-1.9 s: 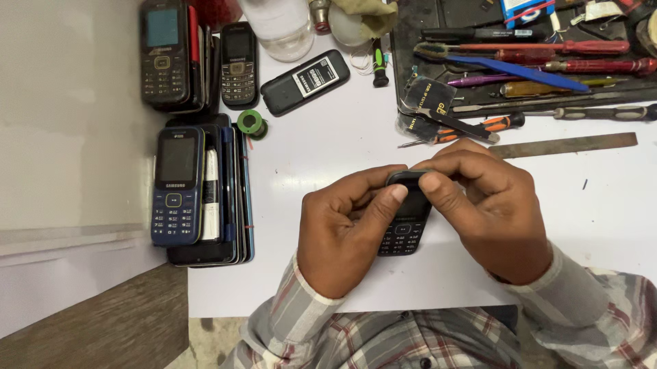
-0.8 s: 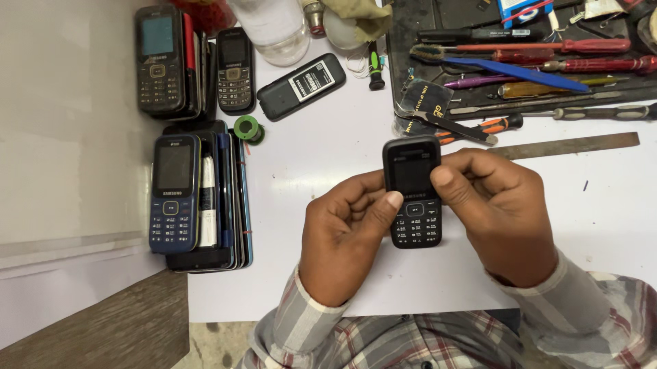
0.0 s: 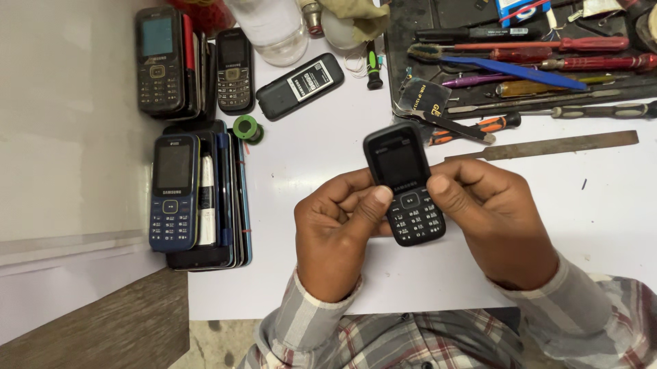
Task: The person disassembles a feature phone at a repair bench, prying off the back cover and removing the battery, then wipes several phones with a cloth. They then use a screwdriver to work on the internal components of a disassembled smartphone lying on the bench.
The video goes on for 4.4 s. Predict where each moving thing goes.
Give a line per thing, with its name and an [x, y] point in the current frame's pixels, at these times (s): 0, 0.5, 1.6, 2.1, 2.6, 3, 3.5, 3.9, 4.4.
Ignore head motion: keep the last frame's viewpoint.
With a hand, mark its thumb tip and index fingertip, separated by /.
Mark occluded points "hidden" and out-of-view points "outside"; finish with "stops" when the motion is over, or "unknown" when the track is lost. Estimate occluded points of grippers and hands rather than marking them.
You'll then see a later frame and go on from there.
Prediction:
black and grey Samsung feature phone: [404, 184] [392, 164] [384, 193] [395, 199] [403, 200] [419, 213] [420, 212] [427, 221] [418, 222]
left hand: [383, 190]/[388, 172] [393, 206]/[394, 185] [361, 181]/[349, 141] [362, 183]/[366, 149] [382, 207]/[377, 188] [398, 225]/[392, 206] [411, 226]/[408, 204] [427, 234]/[423, 208] [420, 232]/[414, 206]
right hand: [440, 184]/[424, 188] [436, 184]/[416, 187] [414, 225]/[423, 189] [422, 226]/[432, 195] [454, 206]/[446, 184] [464, 221]/[453, 198] [460, 220]/[459, 199] [460, 230]/[455, 203] [451, 228]/[447, 204]

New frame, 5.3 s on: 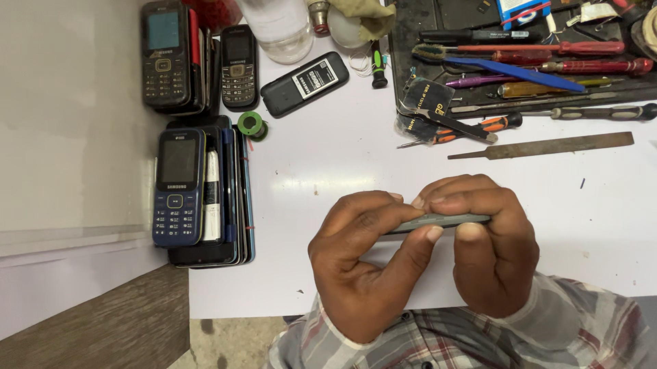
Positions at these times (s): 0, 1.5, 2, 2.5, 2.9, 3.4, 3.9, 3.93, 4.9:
black and grey Samsung feature phone: [419, 223] [408, 219] [410, 224] [430, 229] [433, 232] [438, 230] [441, 229] [443, 230] [482, 204]
left hand: [437, 236]/[419, 206] [429, 222]/[425, 197] [432, 228]/[428, 204] [452, 240]/[445, 212] [448, 242]/[440, 214] [440, 241]/[433, 216] [443, 241]/[438, 214] [441, 245]/[437, 215] [420, 239]/[411, 198]
right hand: [467, 225]/[447, 207] [455, 221]/[442, 198] [450, 222]/[443, 204] [479, 231]/[470, 216] [484, 230]/[473, 217] [479, 226]/[465, 208] [472, 227]/[467, 210] [477, 227]/[472, 210] [531, 203]/[524, 188]

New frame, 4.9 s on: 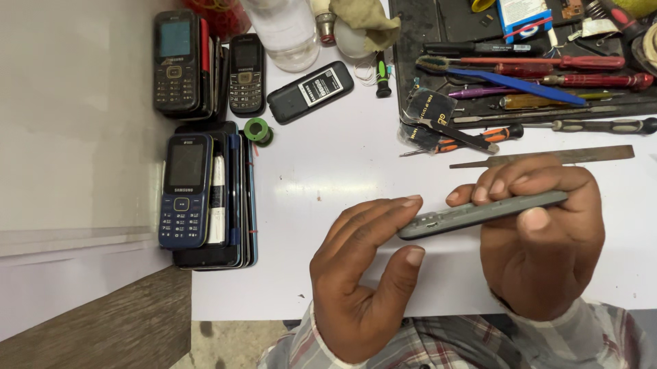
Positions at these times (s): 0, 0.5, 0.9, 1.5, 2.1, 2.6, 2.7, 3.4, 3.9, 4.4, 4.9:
black and grey Samsung feature phone: [483, 213] [432, 205] [436, 203] [442, 225] [437, 248] [436, 245] [438, 249] [418, 233] [419, 234] [437, 240] [424, 240]
left hand: [421, 247]/[413, 206] [372, 199]/[368, 168] [413, 236]/[403, 204] [419, 244]/[405, 221] [437, 254]/[419, 236] [421, 252]/[410, 231] [424, 257]/[414, 233] [380, 243]/[374, 225] [376, 245]/[373, 228] [411, 249]/[406, 225] [406, 239]/[404, 223]
right hand: [532, 214]/[525, 199] [496, 189]/[479, 146] [507, 167]/[449, 172] [436, 241]/[451, 212] [434, 250]/[448, 227] [426, 255]/[438, 224] [425, 259]/[435, 229] [441, 247]/[462, 211] [440, 243]/[461, 221] [423, 251]/[433, 218] [418, 239]/[426, 221]

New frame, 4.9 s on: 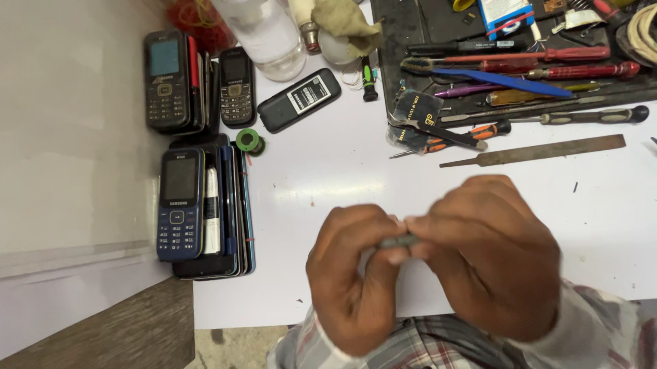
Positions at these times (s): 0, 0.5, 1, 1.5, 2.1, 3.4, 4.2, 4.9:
black and grey Samsung feature phone: [416, 240] [390, 210] [370, 209] [348, 220] [349, 213] [328, 181] [347, 165] [366, 177]
Samsung phone battery: [308, 94] [308, 94] [308, 94] [308, 94] [313, 94] [387, 148] [382, 156] [360, 183]
left hand: [397, 241]/[395, 224] [347, 198]/[350, 187] [343, 190]/[357, 168] [327, 210]/[325, 183] [299, 199]/[327, 168] [290, 153]/[341, 141] [314, 137]/[362, 134] [332, 142]/[380, 161]
right hand: [410, 239]/[417, 221] [446, 203]/[442, 193] [426, 200]/[410, 209] [390, 179]/[390, 156] [312, 100]/[338, 73] [411, 123]/[391, 125] [416, 157]/[406, 141] [381, 180]/[381, 159]

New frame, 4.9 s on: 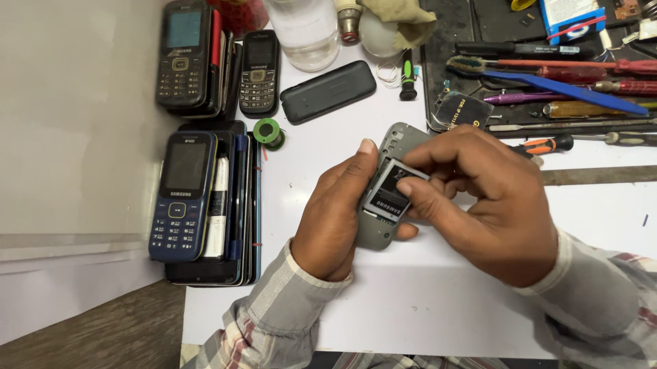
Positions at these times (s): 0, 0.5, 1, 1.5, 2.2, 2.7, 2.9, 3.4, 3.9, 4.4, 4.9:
black and grey Samsung feature phone: [392, 187] [390, 187] [390, 186] [350, 202] [344, 208] [338, 206] [330, 196] [368, 197] [375, 209] [394, 218] [423, 228]
Samsung phone battery: [396, 191] [390, 194] [391, 196] [349, 205] [341, 213] [335, 211] [333, 203] [375, 203] [384, 211] [407, 222] hidden
black phone back cover: [328, 91] [328, 91] [328, 91] [328, 91] [329, 94] [391, 107] [414, 146] [441, 189] [484, 209] [461, 214] [431, 226]
left hand: [358, 143]/[408, 170] [372, 148]/[412, 165] [387, 155]/[412, 167] [347, 178]/[369, 170] [351, 195]/[360, 180] [322, 193]/[349, 168] [338, 187]/[341, 145] [417, 205]/[393, 170] [331, 182]/[396, 161] [355, 195]/[410, 168] [383, 213]/[434, 181]
right hand: [411, 191]/[413, 168] [403, 191]/[404, 163] [405, 188]/[420, 145] [403, 144]/[399, 112] [352, 107]/[346, 74] [422, 120]/[406, 99] [455, 156]/[427, 141] [440, 239]/[466, 172] [535, 214]/[471, 210] [467, 269]/[479, 218] [424, 275]/[453, 220]

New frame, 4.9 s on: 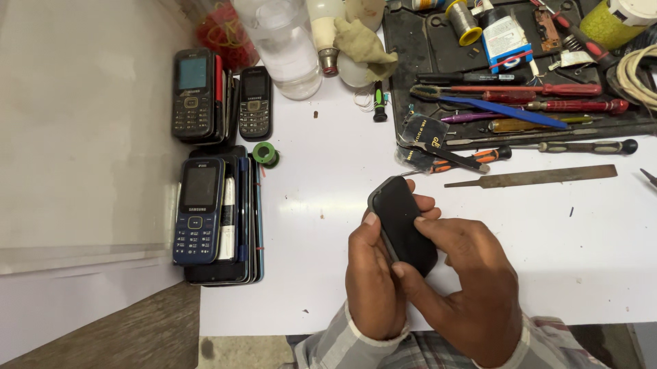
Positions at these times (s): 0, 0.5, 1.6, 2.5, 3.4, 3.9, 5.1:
black and grey Samsung feature phone: [400, 228] [400, 229] [444, 259] [445, 258] [440, 245] [429, 243] [398, 237]
black phone back cover: [404, 225] [403, 227] [443, 263] [444, 262] [441, 243] [432, 236] [399, 237]
left hand: [366, 216]/[408, 187] [399, 215]/[416, 188] [407, 249]/[416, 229] [389, 240]/[398, 225] [410, 261]/[390, 198] [391, 242]/[393, 222] [356, 199]/[402, 182]
right hand: [403, 268]/[424, 220] [406, 272]/[423, 225] [440, 269]/[454, 238] [453, 270]/[470, 245] [498, 219]/[474, 219] [468, 259]/[460, 231] [362, 348]/[348, 276]

